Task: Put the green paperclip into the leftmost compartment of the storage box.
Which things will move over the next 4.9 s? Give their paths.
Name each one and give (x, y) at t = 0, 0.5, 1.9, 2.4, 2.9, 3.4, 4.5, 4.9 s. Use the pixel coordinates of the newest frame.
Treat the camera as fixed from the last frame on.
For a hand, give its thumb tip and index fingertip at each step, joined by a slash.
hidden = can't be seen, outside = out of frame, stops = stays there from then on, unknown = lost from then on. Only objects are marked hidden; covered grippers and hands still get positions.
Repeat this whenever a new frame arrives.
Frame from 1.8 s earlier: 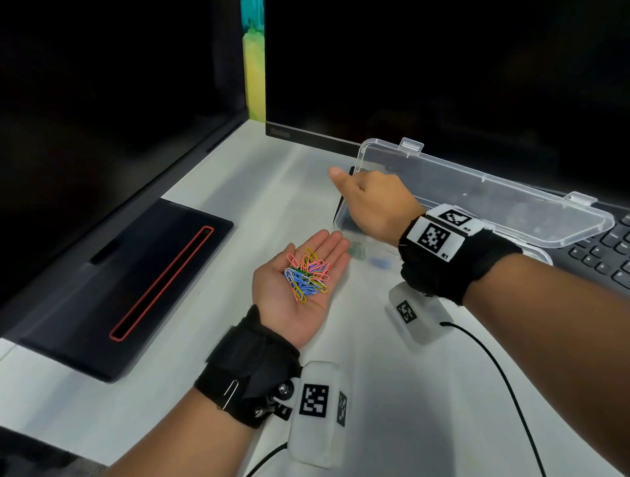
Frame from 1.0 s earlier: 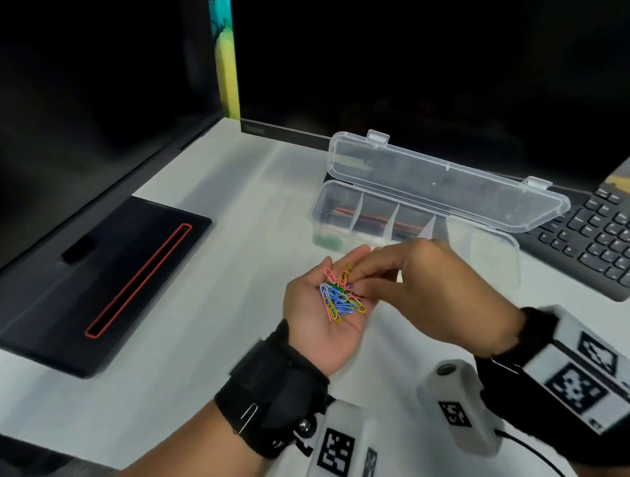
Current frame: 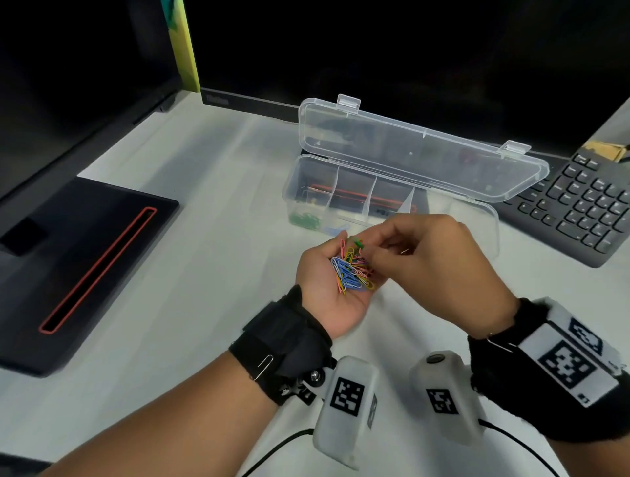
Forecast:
pile of colored paperclips: (351, 269) (352, 268) (356, 271) (354, 275) (352, 274) (353, 272) (314, 277) (311, 273)
green paperclip: (357, 244) (354, 251) hidden hidden (353, 245) (389, 191) hidden hidden
left hand: (346, 236)/(392, 234) (347, 235)/(384, 239) (347, 234)/(381, 232) (349, 235)/(375, 236) (345, 236)/(379, 237) (342, 233)/(381, 231) (306, 240)/(344, 235) (303, 240)/(340, 232)
right hand: (367, 253)/(363, 255) (370, 256)/(349, 245) (353, 238)/(352, 244) (354, 249)/(343, 247) (363, 247)/(364, 247) (393, 201)/(405, 219) (270, 134)/(294, 160) (267, 132)/(296, 166)

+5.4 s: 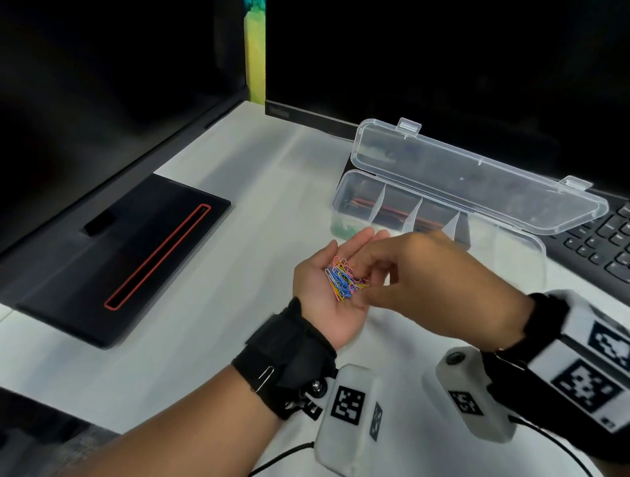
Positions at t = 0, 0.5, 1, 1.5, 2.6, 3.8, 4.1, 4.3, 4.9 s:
bunch of pink paperclips: hidden hidden hidden hidden (388, 256) (390, 235) (421, 261) hidden hidden
right hand: (352, 297)/(351, 278) (352, 297)/(346, 289) (413, 255)/(407, 264) (366, 271)/(360, 264) (402, 248)/(402, 264) (393, 237)/(410, 250) (419, 250)/(437, 251) (416, 250)/(440, 247) (370, 269)/(355, 276)

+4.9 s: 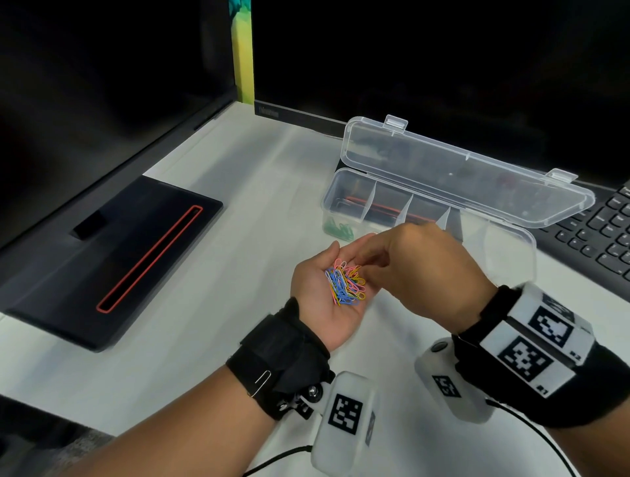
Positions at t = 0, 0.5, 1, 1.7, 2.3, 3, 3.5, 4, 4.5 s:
bunch of pink paperclips: hidden hidden (424, 242) hidden hidden hidden hidden hidden (411, 237)
right hand: (361, 265)/(345, 273) (364, 274)/(373, 274) (427, 238)/(440, 241) (374, 222)/(411, 249) (372, 251)/(370, 261) (344, 255)/(342, 261) (349, 269)/(344, 267) (344, 270)/(332, 268) (400, 233)/(413, 237)

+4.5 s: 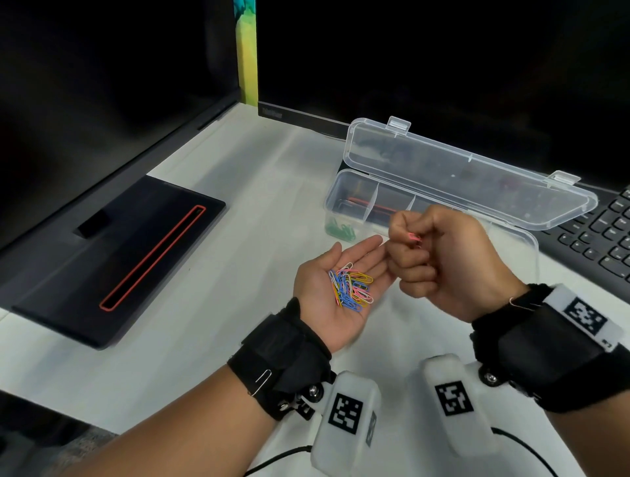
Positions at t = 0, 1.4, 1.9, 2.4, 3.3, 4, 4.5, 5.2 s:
pile of colored paperclips: (350, 287) (347, 288) (341, 287) (344, 286) (344, 286) (338, 285) (343, 284) (331, 275)
bunch of pink paperclips: (413, 238) (419, 251) (391, 257) (366, 262) hidden hidden (406, 290) (376, 269)
left hand: (345, 247)/(382, 245) (340, 248)/(377, 243) (335, 247)/(372, 241) (338, 246)/(373, 239) (337, 248)/(372, 242) (334, 246)/(371, 240) (335, 246)/(372, 240) (331, 244)/(369, 235)
right hand: (403, 233)/(415, 238) (409, 244)/(419, 257) (355, 291)/(360, 290) (372, 265)/(376, 282) (384, 259)/(393, 265) (347, 277)/(349, 292) (393, 276)/(413, 272) (334, 279)/(329, 264)

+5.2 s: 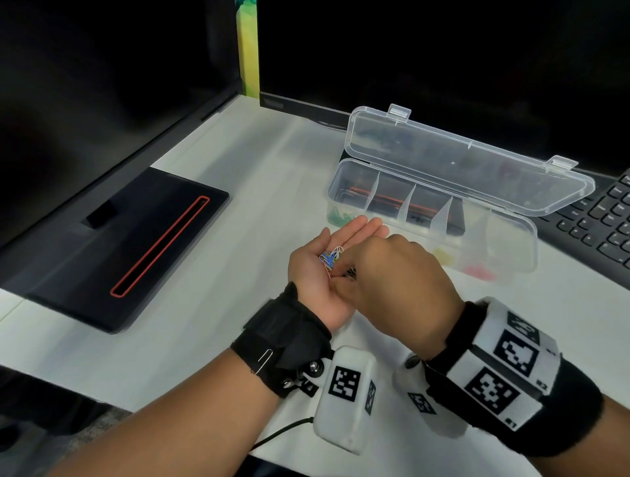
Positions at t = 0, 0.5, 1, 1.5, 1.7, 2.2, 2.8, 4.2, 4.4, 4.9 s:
pile of colored paperclips: (334, 262) (341, 268) (359, 278) (373, 268) (368, 264) (365, 260) (364, 258) (361, 259) (363, 262) (365, 266)
bunch of pink paperclips: (377, 255) (357, 242) (514, 275) (562, 289) (542, 281) (497, 265) stops
white paperclip: hidden hidden hidden (376, 311) (376, 311) (376, 311) (376, 311) (453, 234) (443, 234) (420, 231)
left hand: (334, 232)/(370, 223) (332, 231)/(367, 222) (359, 239)/(398, 233) (377, 230)/(419, 229) (374, 225)/(415, 224) (369, 222)/(411, 219) (369, 219)/(410, 217) (360, 223)/(399, 221) (362, 224)/(397, 222) (362, 228)/(396, 226)
right hand: (337, 264)/(331, 251) (364, 253)/(368, 267) (500, 265)/(511, 280) (548, 236)/(577, 272) (570, 187)/(594, 229) (516, 168)/(530, 206) (520, 178)/(513, 218) (451, 228)/(454, 224) (416, 204)/(418, 227) (389, 232)/(384, 248)

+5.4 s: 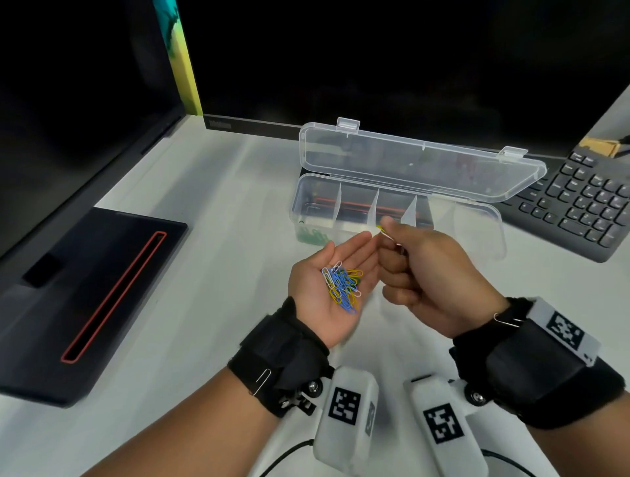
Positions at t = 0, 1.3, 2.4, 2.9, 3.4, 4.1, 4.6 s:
white paperclip: (398, 246) hidden (428, 244) hidden hidden (381, 222) (381, 226)
left hand: (335, 245)/(370, 240) (334, 239)/(367, 233) (339, 242)/(373, 235) (335, 248)/(362, 238) (336, 247)/(358, 239) (329, 241)/(368, 234) (323, 237)/(365, 231)
right hand: (382, 219)/(398, 247) (392, 230)/(414, 269) (411, 245)/(424, 254) (325, 257)/(330, 267) (333, 260)/(334, 266) (371, 218)/(388, 229) (346, 211)/(380, 230)

